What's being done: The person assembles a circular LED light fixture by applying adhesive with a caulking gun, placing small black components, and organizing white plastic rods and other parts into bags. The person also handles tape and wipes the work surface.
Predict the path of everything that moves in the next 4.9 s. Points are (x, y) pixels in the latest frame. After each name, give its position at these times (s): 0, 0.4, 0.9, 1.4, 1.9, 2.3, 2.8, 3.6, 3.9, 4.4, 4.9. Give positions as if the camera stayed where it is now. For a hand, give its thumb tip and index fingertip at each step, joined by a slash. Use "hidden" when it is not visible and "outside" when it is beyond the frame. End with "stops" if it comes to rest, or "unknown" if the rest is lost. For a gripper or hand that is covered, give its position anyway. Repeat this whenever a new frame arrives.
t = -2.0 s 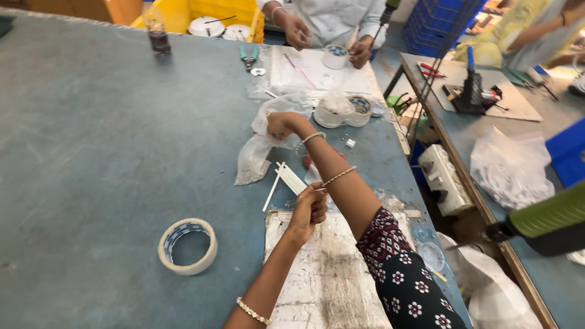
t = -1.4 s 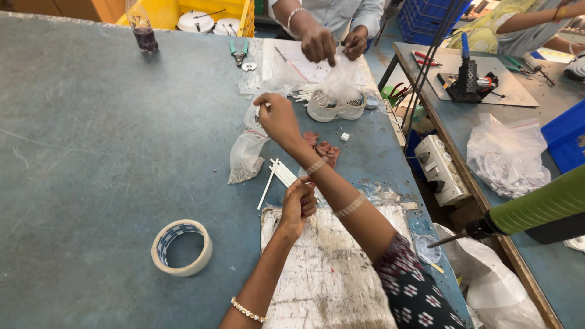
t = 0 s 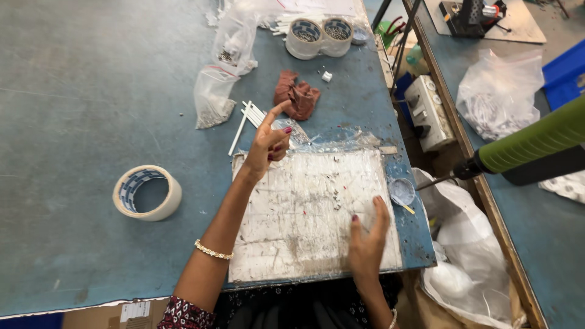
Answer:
left hand: (287, 130)/(289, 101) (285, 131)/(290, 99) (286, 129)/(292, 103) (307, 144)/(315, 138) stops
right hand: (354, 217)/(375, 198) (319, 214)/(356, 182) (334, 185)/(354, 159) (347, 172)/(346, 168) (343, 161)/(343, 158) (347, 176)/(345, 174) (342, 175)/(344, 175) (342, 177)/(342, 173) (352, 178)/(349, 177) (343, 195)/(345, 191) (349, 203)/(344, 200)

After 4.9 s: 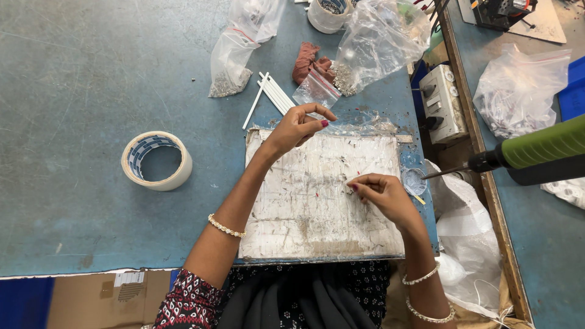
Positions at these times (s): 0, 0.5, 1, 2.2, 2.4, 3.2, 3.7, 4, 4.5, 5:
left hand: (328, 124)/(332, 120) (326, 124)/(331, 120) (322, 121)/(327, 117) (303, 103)/(310, 101) (300, 102)/(307, 100) (294, 101)/(300, 98) (297, 100)/(303, 98) (287, 92)/(292, 89) (292, 92)/(297, 89) (292, 90)/(296, 88)
right hand: (357, 188)/(351, 185) (358, 190)/(355, 188) (345, 197)/(343, 191) (412, 54)/(401, 52) (395, 23)/(386, 19) (378, 171)/(369, 156) (347, 161)/(344, 150) (346, 156)/(346, 151) outside (392, 32)/(376, 28)

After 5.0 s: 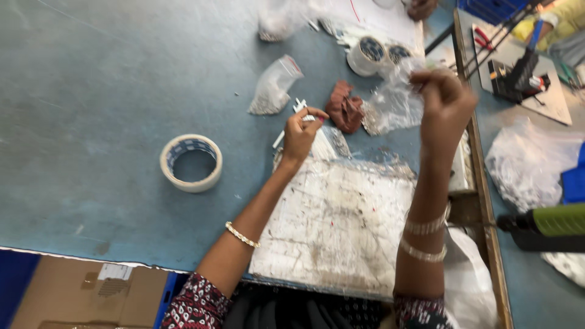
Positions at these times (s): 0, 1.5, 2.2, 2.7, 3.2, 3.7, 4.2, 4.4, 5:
left hand: (321, 120)/(325, 119) (312, 124)/(313, 128) (289, 176)/(288, 176) (269, 166)/(273, 166) (283, 188)/(280, 184) (335, 177)/(332, 172) (302, 109)/(307, 115) (292, 100)/(300, 111) (333, 151)/(333, 157)
right hand: (426, 88)/(412, 82) (352, 233)/(352, 226) (344, 216)/(342, 211) (296, 168)/(291, 161) (342, 158)/(338, 155) (355, 165)/(342, 164) (454, 68)/(446, 66) (445, 82)/(439, 76) (348, 218)/(345, 212)

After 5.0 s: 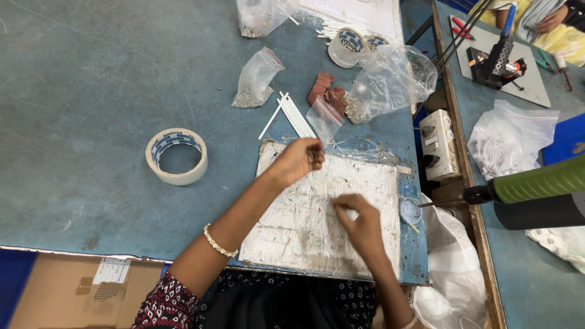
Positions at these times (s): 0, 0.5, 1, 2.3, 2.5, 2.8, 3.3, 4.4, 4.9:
left hand: (320, 143)/(320, 148) (339, 153)/(344, 157) (305, 116)/(304, 100) (229, 97)/(232, 91) (219, 98)/(219, 89) (229, 95)/(220, 77) (225, 93)/(228, 87) (235, 95)/(233, 92) (272, 112)/(259, 115)
right hand: (337, 206)/(334, 200) (347, 154)/(333, 149) (375, 161)/(368, 159) (271, 145)/(272, 143) (262, 146)/(266, 143) (263, 146)/(266, 143) (261, 143)/(260, 138) (350, 2)/(347, 15) (276, 114)/(304, 111)

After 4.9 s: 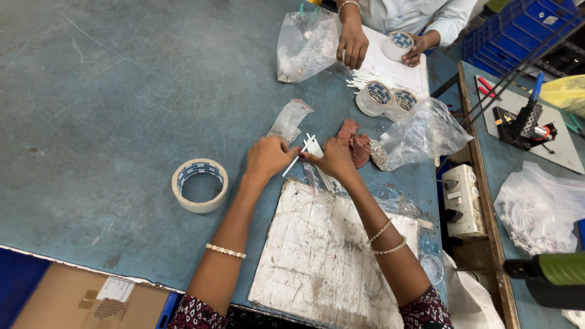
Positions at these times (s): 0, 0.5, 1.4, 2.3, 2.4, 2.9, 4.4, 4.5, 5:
bundle of white plastic rods: (317, 155) (317, 170) (316, 168) (266, 147) (264, 146) (268, 153) (273, 151) (274, 150) (281, 146)
medium zip bag of small pale parts: (288, 122) (288, 122) (288, 122) (288, 122) (288, 122) (288, 122) (297, 128) (295, 126) (308, 130)
small zip bag of metal screws: (324, 181) (324, 181) (324, 181) (330, 157) (334, 157) (317, 126) (472, 121) (459, 133) hidden
left hand: (297, 150)/(284, 152) (299, 151)/(297, 151) (295, 130)/(301, 138) (259, 107)/(264, 121) (264, 108)/(267, 121) (285, 122)/(280, 115) (289, 132)/(292, 128) (291, 132)/(292, 125) (304, 129)/(303, 127)
right hand: (300, 152)/(327, 152) (302, 152)/(311, 148) (302, 160)/(297, 165) (324, 150)/(327, 149) (333, 140)/(332, 140) (325, 96)/(325, 102) (485, 109)/(481, 109) (458, 123)/(453, 123) (352, 136)/(350, 101)

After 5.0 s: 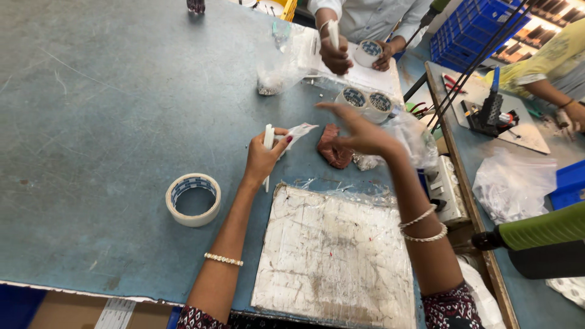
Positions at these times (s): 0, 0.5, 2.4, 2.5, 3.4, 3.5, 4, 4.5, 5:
medium zip bag of small pale parts: (292, 137) (296, 149) (302, 162) (299, 161) (301, 168) (300, 170) (303, 178) stops
right hand: (334, 139)/(328, 107) (313, 134)/(315, 130) (304, 168)/(306, 164) (302, 165)/(303, 163) (314, 157)/(317, 155) (313, 160)/(316, 156) (306, 166)/(308, 160) (302, 168)/(302, 163) (301, 165)/(303, 157)

